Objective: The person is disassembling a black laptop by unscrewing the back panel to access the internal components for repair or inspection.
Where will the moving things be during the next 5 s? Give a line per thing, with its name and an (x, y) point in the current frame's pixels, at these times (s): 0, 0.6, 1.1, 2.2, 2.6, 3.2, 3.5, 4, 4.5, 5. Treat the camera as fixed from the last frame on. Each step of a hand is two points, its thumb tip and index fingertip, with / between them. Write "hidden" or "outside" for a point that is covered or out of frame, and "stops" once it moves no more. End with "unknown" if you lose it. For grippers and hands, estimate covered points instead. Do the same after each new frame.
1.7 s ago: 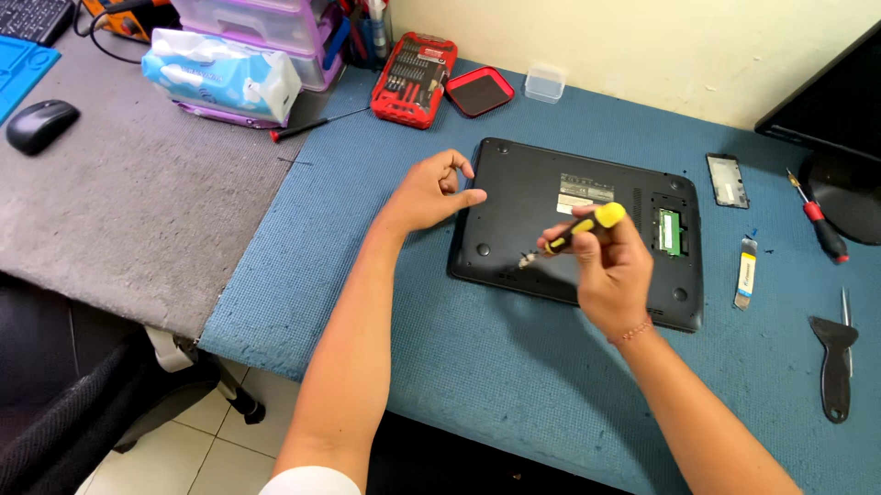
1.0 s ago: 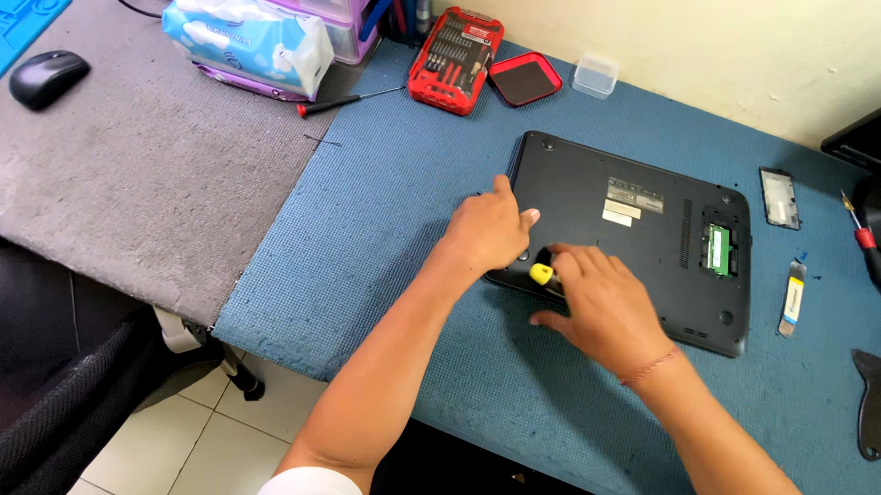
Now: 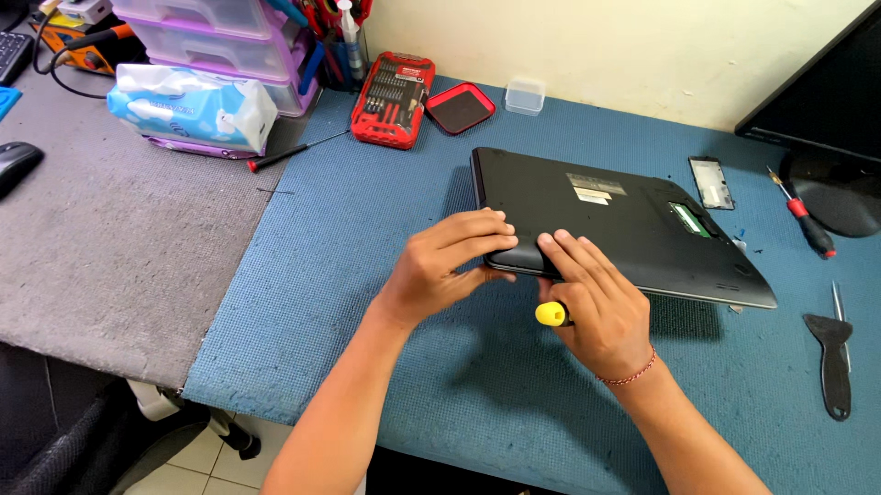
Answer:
black laptop: (617, 223) (619, 231) (624, 227) (612, 222) (610, 223) (616, 222) (619, 220) (612, 227) (589, 255) (586, 252)
yellow and black screwdriver: (556, 313) (541, 306) (549, 301) (527, 255) (528, 261) (542, 290) (527, 291) (567, 283) (553, 251) (514, 273)
left hand: (518, 273)/(516, 243) (529, 277)/(519, 249) (525, 269)/(526, 250) (511, 256)/(510, 211) (513, 254)/(507, 220) (496, 252)/(504, 244) (489, 238)/(504, 235) (490, 253)/(502, 257) (482, 324)/(474, 316) (478, 327)/(454, 318)
right hand: (541, 273)/(547, 289) (534, 273)/(543, 289) (527, 263)/(540, 283) (519, 237)/(523, 246) (521, 237)/(522, 250) (508, 253)/(532, 273) (508, 251)/(526, 267) (535, 292)/(554, 284) (549, 249)/(554, 229) (500, 280)/(510, 254)

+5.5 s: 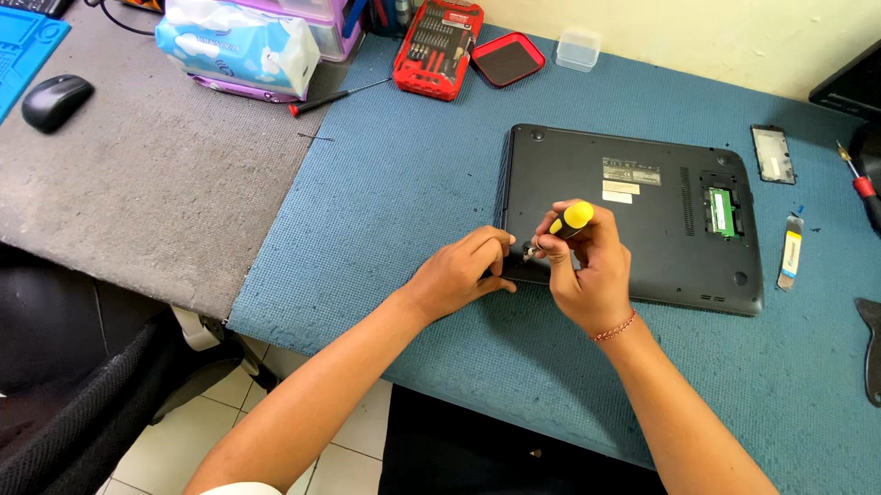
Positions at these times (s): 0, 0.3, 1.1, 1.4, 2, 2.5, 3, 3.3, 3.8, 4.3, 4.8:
yellow and black screwdriver: (563, 226) (558, 229) (561, 229) (554, 232) (535, 231) (547, 239) (566, 245) (548, 238) (554, 240) (566, 242) (547, 243)
left hand: (512, 281)/(489, 272) (515, 280)/(498, 267) (516, 280)/(503, 264) (514, 280)/(505, 265) (523, 284)/(498, 265) (578, 253)/(568, 223) (581, 252)/(585, 204) (575, 255)/(571, 186) (562, 235)/(581, 201) (575, 244)/(598, 210) (547, 226)/(575, 226)
right hand: (545, 235)/(560, 207) (543, 239)/(557, 211) (546, 239)/(558, 211) (536, 243)/(549, 214) (520, 244)/(527, 202) (533, 237)/(553, 229) (540, 244)/(556, 227) (535, 258)/(556, 236) (525, 258)/(537, 227) (543, 262)/(546, 247) (535, 254)/(543, 246)

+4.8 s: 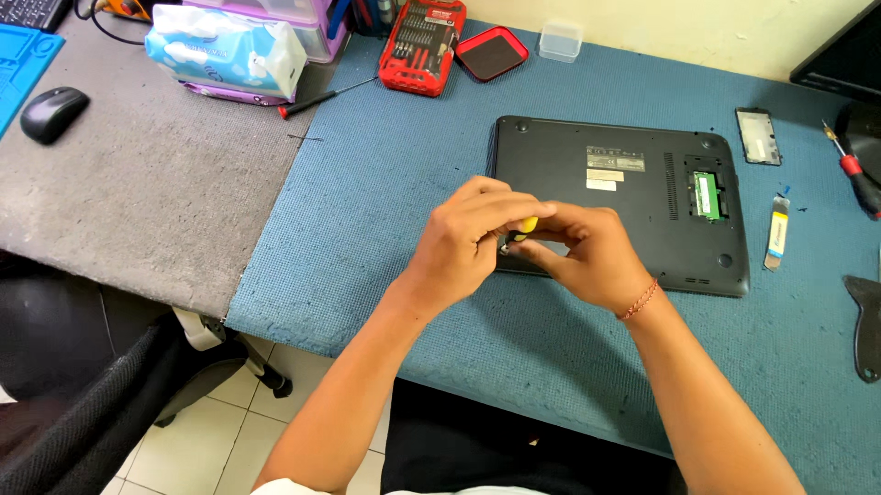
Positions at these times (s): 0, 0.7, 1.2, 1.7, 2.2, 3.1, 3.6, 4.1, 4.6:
black laptop: (617, 202) (617, 202) (617, 202) (617, 202) (617, 202) (617, 202) (654, 182) (674, 151) (670, 150)
yellow and black screwdriver: (523, 228) (524, 219) (527, 215) (531, 205) (538, 210) (539, 213) (605, 143) (614, 55) (656, 39)
left hand: (520, 212)/(547, 210) (555, 235)/(553, 158) (549, 226)/(553, 179) (549, 215)/(557, 176) (544, 212)/(558, 189) (499, 278)/(511, 234) (533, 234)/(537, 198) (509, 165)/(528, 139) (507, 161)/(523, 138)
right hand: (515, 241)/(521, 232) (507, 234)/(535, 222) (510, 262)/(512, 197) (510, 259)/(517, 185) (512, 259)/(515, 199) (524, 230)/(529, 209) (578, 164)/(575, 143) (590, 73)/(582, 62) (635, 51)/(629, 40)

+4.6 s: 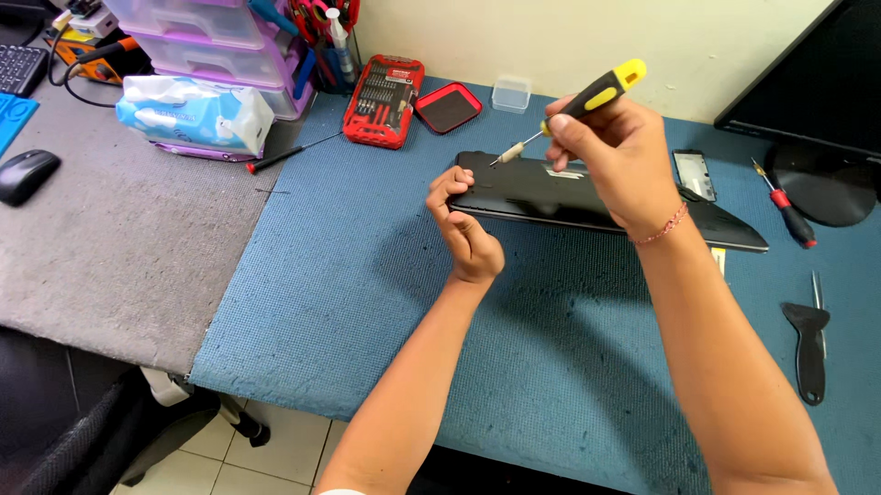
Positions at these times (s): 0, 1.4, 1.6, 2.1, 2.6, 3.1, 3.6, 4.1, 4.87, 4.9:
black laptop: (603, 199) (602, 195) (602, 195) (598, 205) (597, 217) (580, 238) stops
yellow and black screwdriver: (573, 110) (619, 231) (675, 238) (700, 261) (717, 272) (778, 257) (678, 273) (678, 272) (683, 290) (684, 291)
left hand: (449, 219)/(467, 194) (574, 220)/(567, 195) (578, 226)/(570, 198) (627, 248)/(626, 227) (620, 261)/(620, 259) (590, 299)/(588, 301) (631, 317)/(632, 289) (620, 304)/(618, 295) stops
right hand: (555, 121)/(551, 110) (598, 222)/(597, 227) (634, 228)/(654, 231) (667, 244)/(676, 253) (670, 268)/(695, 250) (778, 253)/(753, 243) (691, 263)/(662, 262) (689, 267)/(662, 264) (659, 294)/(662, 279) (659, 295)/(663, 281)

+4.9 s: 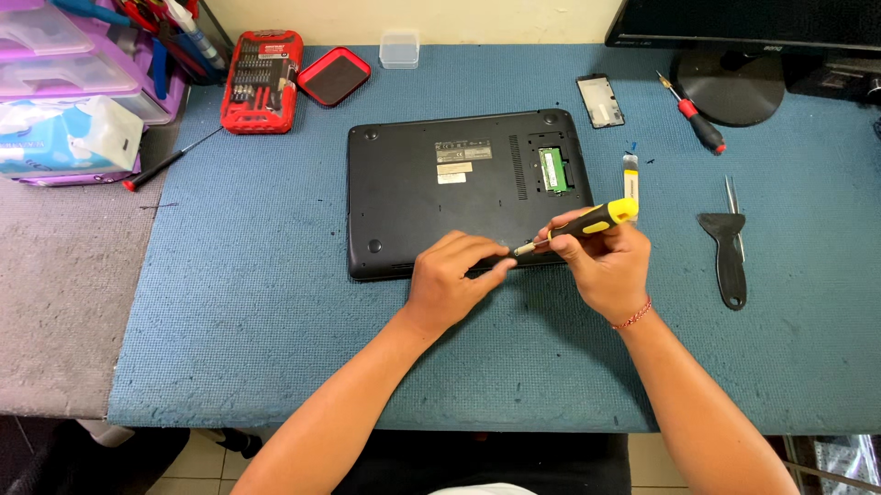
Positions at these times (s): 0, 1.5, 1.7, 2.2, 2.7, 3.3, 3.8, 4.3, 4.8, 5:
yellow and black screwdriver: (573, 230) (544, 225) (549, 223) (551, 217) (542, 223) (543, 228) (553, 224) (538, 223) (544, 225) (546, 227)
left hand: (509, 256)/(506, 249) (514, 253)/(505, 227) (557, 255)/(553, 210) (559, 215)/(570, 187) (561, 227)/(561, 179) (571, 245)/(551, 164) (559, 227)/(554, 178) (539, 213)/(558, 170) (562, 231)/(554, 169) (549, 218)/(566, 184)
right hand: (548, 239)/(554, 223) (521, 242)/(530, 229) (520, 253)/(540, 230) (534, 242)/(542, 227) (523, 238)/(539, 224) (529, 239)/(541, 229) (523, 245)/(533, 234) (526, 243)/(531, 229) (529, 240)/(549, 226) (524, 246)/(533, 234)

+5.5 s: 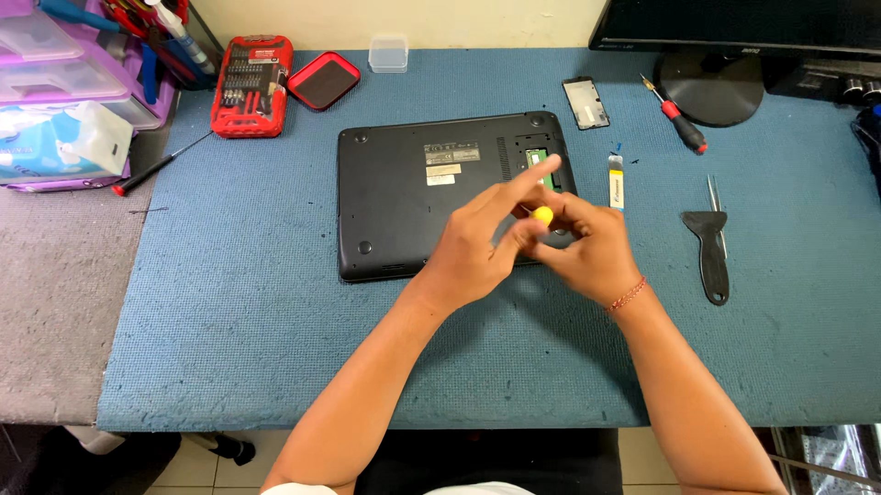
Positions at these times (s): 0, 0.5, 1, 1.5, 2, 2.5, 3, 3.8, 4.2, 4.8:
left hand: (544, 223)/(549, 165) (557, 239)/(551, 168) (553, 230)/(554, 172) (537, 216)/(550, 182) (536, 216)/(547, 167) (533, 210)/(534, 142) (553, 231)/(541, 148) (557, 241)/(545, 150) (554, 235)/(546, 153) (550, 222)/(542, 172)
right hand: (519, 232)/(535, 219) (524, 235)/(539, 227) (525, 229)/(545, 231) (510, 241)/(522, 222) (513, 246)/(517, 226) (512, 239)/(517, 213) (517, 238)/(534, 232) (511, 224)/(531, 220) (506, 231)/(528, 219) (508, 246)/(513, 211)

